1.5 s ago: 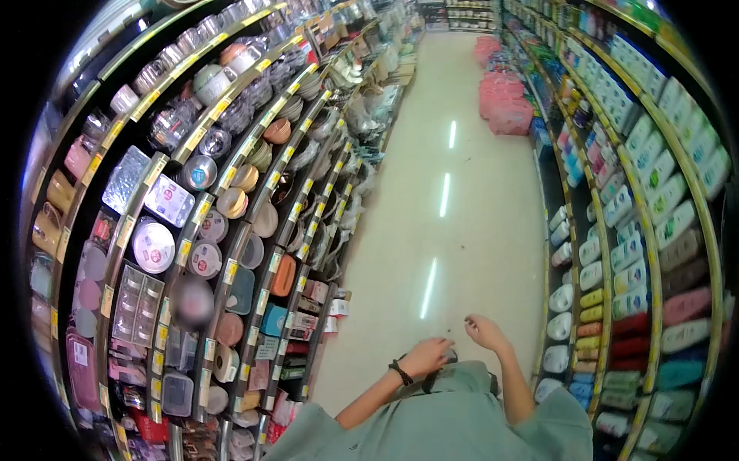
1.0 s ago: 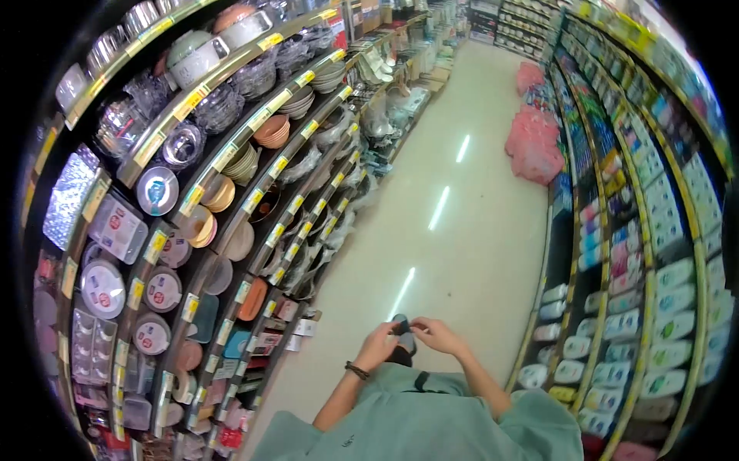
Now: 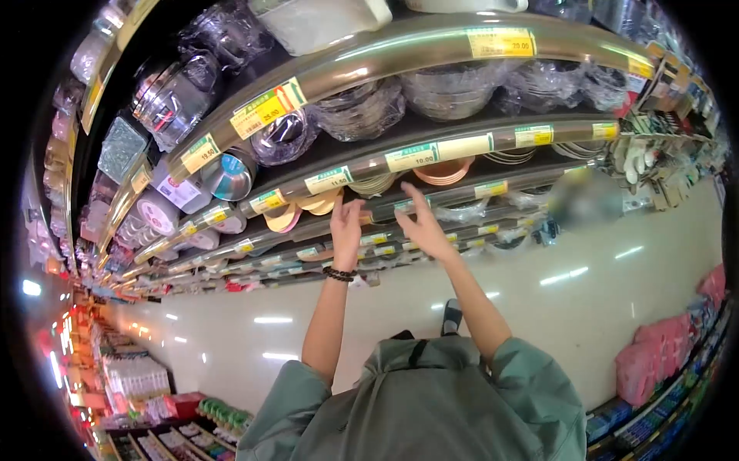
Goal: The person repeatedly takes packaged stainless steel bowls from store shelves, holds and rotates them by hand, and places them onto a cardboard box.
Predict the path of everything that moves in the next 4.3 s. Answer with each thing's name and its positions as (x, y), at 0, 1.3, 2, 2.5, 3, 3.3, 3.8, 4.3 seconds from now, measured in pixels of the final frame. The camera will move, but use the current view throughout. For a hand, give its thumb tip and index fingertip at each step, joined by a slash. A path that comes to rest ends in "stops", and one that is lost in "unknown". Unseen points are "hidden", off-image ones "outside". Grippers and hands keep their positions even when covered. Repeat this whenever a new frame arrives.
plastic-wrapped stainless steel bowl: (603, 86) (603, 86) (603, 86) (596, 89) (612, 94) (628, 90) (656, 156) (704, 235)
left hand: (354, 203)/(348, 192) (414, 210)/(408, 192) (585, 175)/(588, 145) (617, 104)/(594, 82) (621, 86)/(616, 88) (641, 105)/(636, 100) (630, 169)/(627, 156) (699, 217)/(694, 215)
right hand: (396, 213)/(404, 185) (452, 188)/(456, 173) (626, 141)/(621, 136) (621, 85)/(618, 89) (627, 76)/(622, 80) (649, 97)/(648, 103) (696, 168)/(694, 169) (713, 253)/(712, 253)

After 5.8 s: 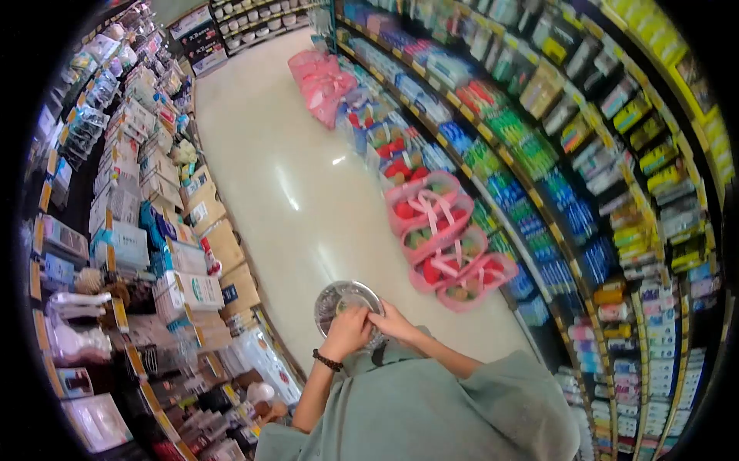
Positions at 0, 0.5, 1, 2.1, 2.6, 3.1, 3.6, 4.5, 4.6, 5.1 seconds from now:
plastic-wrapped stainless steel bowl: (348, 311) (270, 220) (213, 169) (201, 75) (195, 68) (196, 51) (194, 39) (197, 21) (198, 19) (198, 9)
left hand: (368, 323)/(365, 316) (249, 212)/(239, 201) (203, 177)/(203, 175) (193, 73)/(191, 73) (190, 70)/(189, 71) (191, 50)/(190, 51) (188, 39)/(188, 40) (192, 18)/(192, 20) (192, 17)/(191, 18) (194, 7)/(190, 8)
right hand: (368, 315)/(363, 298) (287, 209)/(277, 204) (215, 154)/(221, 146) (205, 71)/(210, 70) (199, 58)/(202, 57) (199, 44)/(201, 44) (198, 33)/(199, 34) (204, 14)/(204, 15) (204, 13)/(204, 14) (204, 3)/(204, 4)

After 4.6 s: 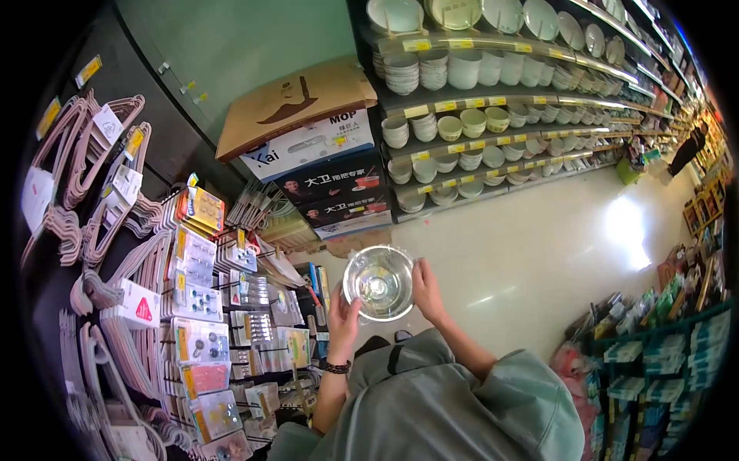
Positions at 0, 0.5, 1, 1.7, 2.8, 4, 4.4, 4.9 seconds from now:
plastic-wrapped stainless steel bowl: (380, 284) (353, 159) (340, 88) (335, 82) hidden hidden hidden hidden
left hand: (357, 301)/(346, 282) (339, 178)/(314, 152) (321, 92)/(315, 81) (373, 155)/(377, 150) (494, 361)/(498, 365) outside outside outside
right hand: (415, 266)/(413, 270) (383, 138)/(380, 143) (360, 70)/(361, 72) (382, 161)/(384, 166) (498, 384)/(504, 383) outside outside outside

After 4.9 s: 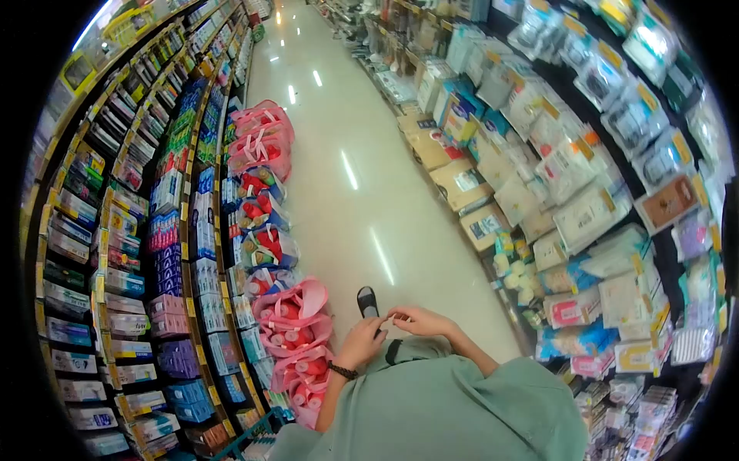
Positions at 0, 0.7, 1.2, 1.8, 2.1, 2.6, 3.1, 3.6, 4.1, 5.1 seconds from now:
left hand: (386, 335)/(384, 319) (310, 224)/(311, 218) (313, 104)/(313, 100) (315, 82)/(317, 81) (310, 49)/(310, 47) (332, 29)/(335, 30) (339, 11)/(341, 12) (331, 11)/(333, 11) (324, 9)/(326, 9) (333, 11)/(338, 12)
right hand: (394, 322)/(389, 318) (320, 182)/(316, 186) (340, 81)/(335, 84) (331, 58)/(328, 60) (319, 40)/(316, 42) (337, 29)/(335, 30) (343, 13)/(341, 14) (337, 12)/(335, 13) (332, 6)/(330, 7) (342, 11)/(341, 12)

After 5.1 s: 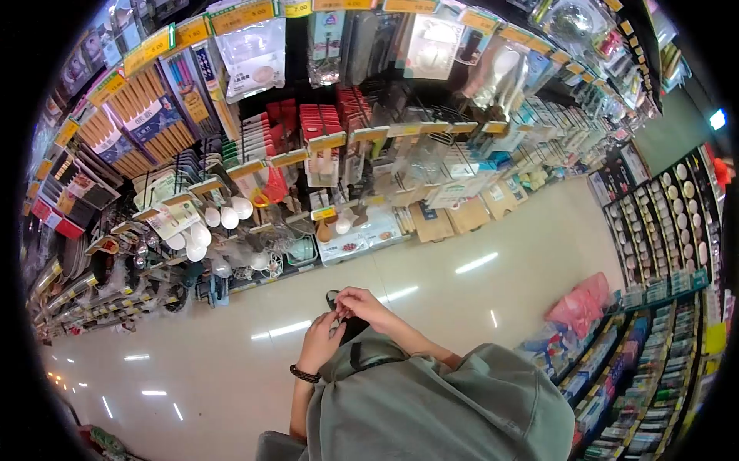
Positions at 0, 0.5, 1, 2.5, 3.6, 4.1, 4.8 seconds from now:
left hand: (344, 326)/(338, 313) (349, 346)/(344, 333) (408, 351)/(403, 340) (467, 396)/(459, 390) (394, 427)/(386, 420) (375, 433)/(367, 426) (337, 436)/(331, 425)
right hand: (340, 299)/(336, 303) (355, 330)/(349, 330) (418, 343)/(413, 345) (487, 356)/(480, 346) (376, 417)/(365, 406) (361, 432)/(353, 424) (312, 428)/(306, 424)

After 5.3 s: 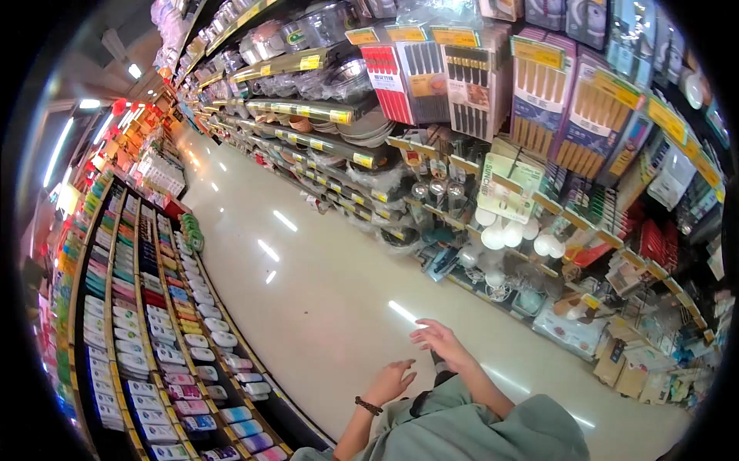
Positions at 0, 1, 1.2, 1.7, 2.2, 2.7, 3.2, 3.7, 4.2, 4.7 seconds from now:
plastic-wrapped stainless steel bowl: (350, 78) (350, 78) (350, 78) (351, 72) (335, 116) (444, 269) (477, 362) (552, 434) (586, 451) (636, 460)
left hand: (415, 375)/(415, 362) (330, 90)/(327, 80) (331, 83)/(333, 79) (330, 77)/(329, 76) (314, 117)/(313, 114) (391, 257)/(405, 248) (487, 349)/(500, 346) (570, 424)/(577, 421) (603, 446)/(606, 444) (648, 458)/(651, 454)
right hand: (424, 335)/(417, 324) (346, 99)/(354, 88) (342, 91)/(352, 81) (340, 86)/(346, 79) (355, 128)/(365, 122) (476, 311)/(474, 283) (478, 397)/(484, 386) (548, 450)/(554, 448) outside outside

